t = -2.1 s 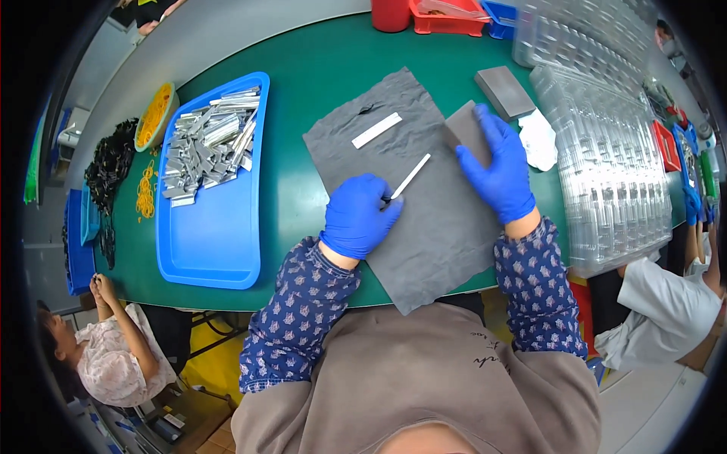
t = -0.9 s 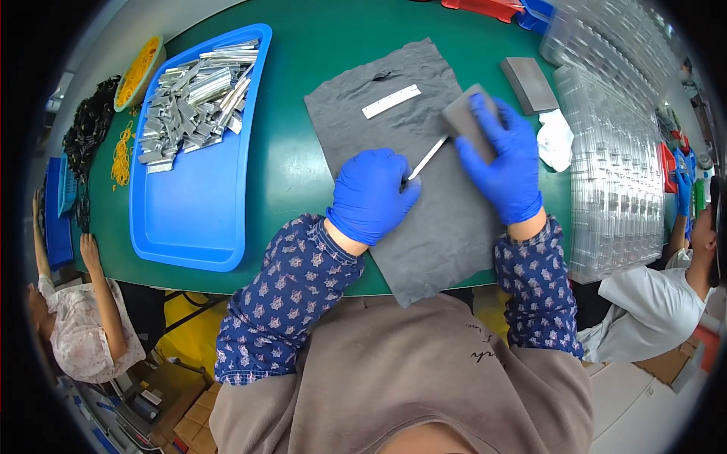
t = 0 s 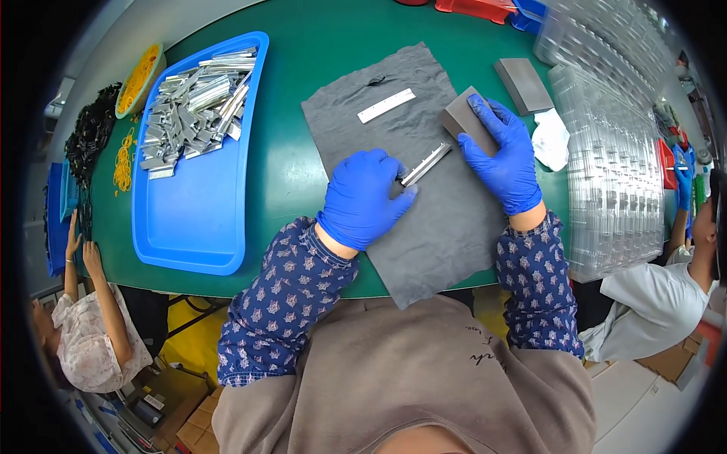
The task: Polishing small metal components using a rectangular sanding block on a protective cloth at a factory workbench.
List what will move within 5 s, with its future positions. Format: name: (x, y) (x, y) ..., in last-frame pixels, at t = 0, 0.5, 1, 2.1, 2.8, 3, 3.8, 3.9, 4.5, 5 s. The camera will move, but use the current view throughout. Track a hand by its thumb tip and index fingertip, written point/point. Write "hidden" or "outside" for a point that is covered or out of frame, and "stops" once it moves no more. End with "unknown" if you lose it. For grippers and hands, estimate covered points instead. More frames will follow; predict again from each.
gray sanding block: (470, 121) (471, 121) (467, 121) hidden (478, 109) (475, 104) (475, 106) (477, 106) (439, 127) (459, 119)
silver metal strip: (426, 165) (417, 155) (414, 152) (417, 154) (420, 152) (412, 149) (417, 135) (412, 141) (407, 163) (412, 158)
left hand: (411, 190)/(398, 177) (403, 178)/(397, 161) (395, 174)/(388, 170) (401, 178)/(391, 176) (398, 181)/(388, 179) (388, 160)/(390, 149) (394, 152)/(379, 153) (394, 157)/(379, 159) (405, 175)/(388, 176) (404, 176)/(389, 180)

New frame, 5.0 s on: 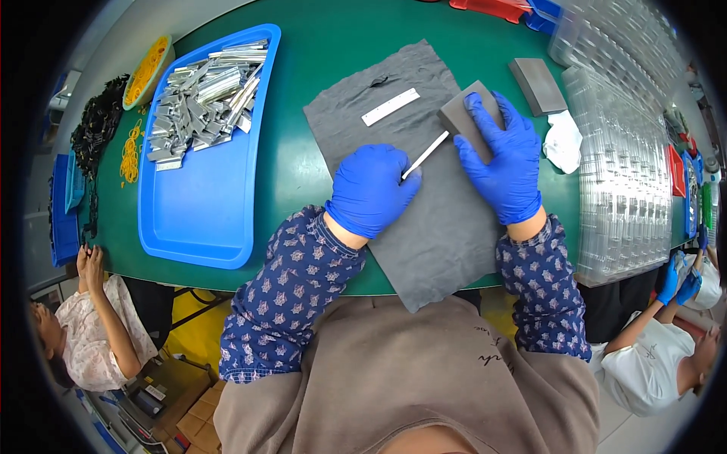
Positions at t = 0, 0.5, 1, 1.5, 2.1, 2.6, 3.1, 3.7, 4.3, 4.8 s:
gray sanding block: (473, 118) (477, 118) (485, 118) (453, 182) (462, 175) (455, 180) (465, 172) (476, 160) (514, 144) (458, 182)
silver metal strip: (425, 155) (427, 158) (436, 169) (427, 174) (427, 177) (428, 173) stops
right hand: (465, 138)/(474, 95) (472, 133)/(478, 93) (477, 137)/(490, 94) (450, 203)/(450, 156) (454, 199)/(457, 151) (451, 211)/(446, 164) (457, 196)/(458, 149) (462, 187)/(465, 141) (506, 157)/(517, 117) (462, 205)/(462, 154)

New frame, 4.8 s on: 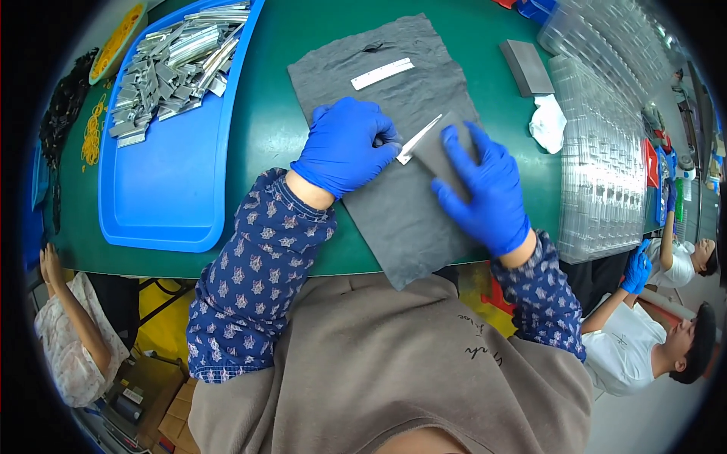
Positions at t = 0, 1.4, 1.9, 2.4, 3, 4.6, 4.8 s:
gray sanding block: (448, 153) (437, 150) (486, 116) (457, 128) (440, 146) (439, 144) (438, 139)
silver metal strip: (418, 138) (405, 157) (420, 141) (420, 143) (408, 155) stops
left hand: (394, 147)/(389, 149) (393, 150)/(389, 145) (391, 156)/(387, 148) (392, 154)/(389, 150) (391, 148)/(392, 143) (392, 156)/(390, 149) (403, 167)/(394, 146)
right hand: (450, 178)/(454, 125) (441, 160)/(447, 114) (481, 135)/(491, 90) (449, 150)/(456, 106) (437, 170)/(440, 117) (435, 167)/(439, 121) (441, 162)/(444, 116)

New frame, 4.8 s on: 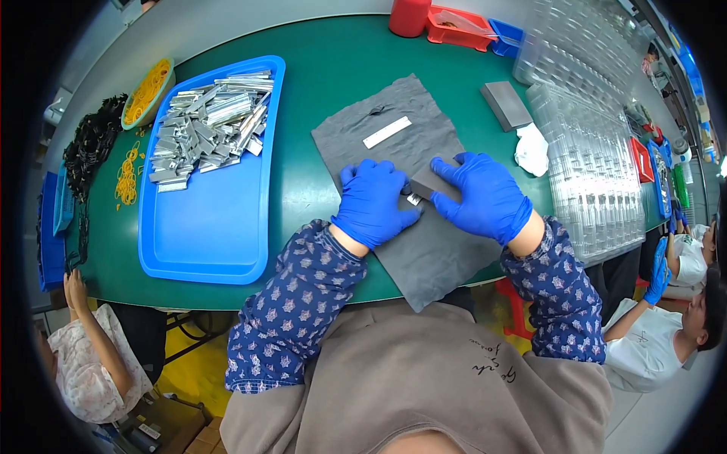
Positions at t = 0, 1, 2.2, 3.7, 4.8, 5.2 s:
gray sanding block: (437, 182) (456, 172) (462, 163) (451, 181) (470, 148) (470, 136)
silver metal strip: (415, 197) (425, 188) (426, 186) (418, 193) (425, 185) (422, 186)
left hand: (412, 209)/(403, 192) (419, 208)/(402, 194) (418, 207)/(401, 194) (409, 213)/(399, 197) (413, 209)/(398, 196) (404, 179)/(424, 169)
right hand: (442, 200)/(441, 162) (450, 190)/(452, 155) (456, 181)/(457, 147) (442, 205)/(448, 164) (466, 157)/(467, 131) (475, 128)/(467, 116)

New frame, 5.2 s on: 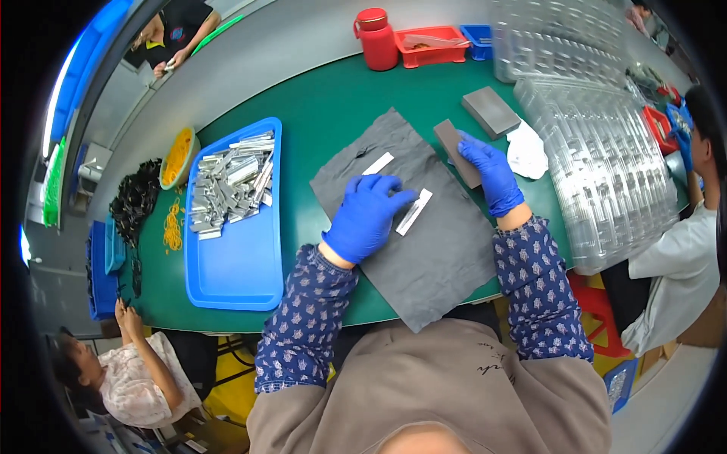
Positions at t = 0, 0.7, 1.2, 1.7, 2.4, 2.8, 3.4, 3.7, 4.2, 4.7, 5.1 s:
gray sanding block: (458, 153) (457, 153) (457, 153) (446, 177) (430, 199) (428, 216) (427, 208) (429, 199) (420, 236) (435, 184) (448, 168)
silver metal strip: (413, 212) (411, 211) (399, 208) (410, 212) (420, 215) stops
left hand: (395, 209)/(412, 196) (402, 196)/(409, 189) (391, 231)/(378, 222) (394, 220)/(392, 218) (401, 216)/(401, 217) (402, 217)/(401, 216) (402, 217)/(400, 215) (402, 217)/(401, 216) (400, 217)/(399, 216) stops

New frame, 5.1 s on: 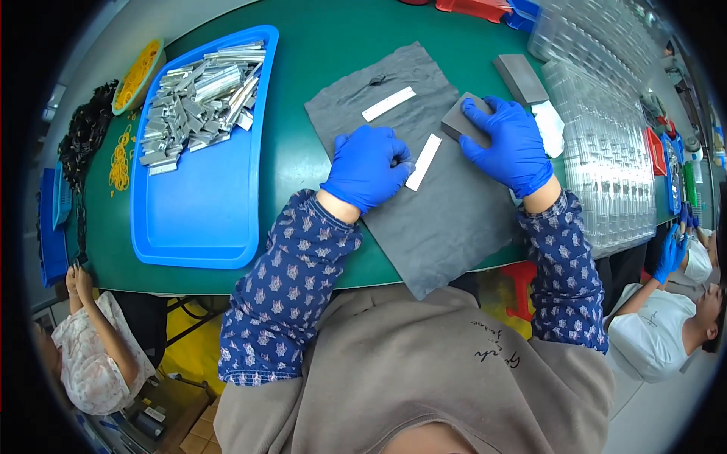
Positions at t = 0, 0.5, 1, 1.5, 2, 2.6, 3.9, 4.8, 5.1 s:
gray sanding block: (470, 121) (443, 160) (454, 128) (488, 126) (489, 127) (490, 127) (495, 124) (490, 119) (490, 121)
silver metal strip: (424, 162) (414, 179) (420, 163) (422, 157) (422, 157) (422, 158) (398, 97) stops
silver metal strip: hidden hidden hidden hidden hidden hidden hidden (374, 142) (431, 165)
left hand: (408, 170)/(403, 169) (406, 172)/(401, 170) (404, 171)/(399, 169) (413, 187)/(398, 171) (403, 184)/(393, 168) (405, 181)/(394, 166) (204, 165)/(197, 146) (340, 166)/(328, 150) (406, 185)/(398, 172)
right hand: (470, 138)/(466, 102) (448, 180)/(436, 139) (455, 149)/(449, 110) (493, 124)/(486, 98) (493, 128)/(484, 100) (494, 125)/(484, 100) (499, 119)/(487, 96) (497, 114)/(484, 93) (494, 115)/(482, 93)

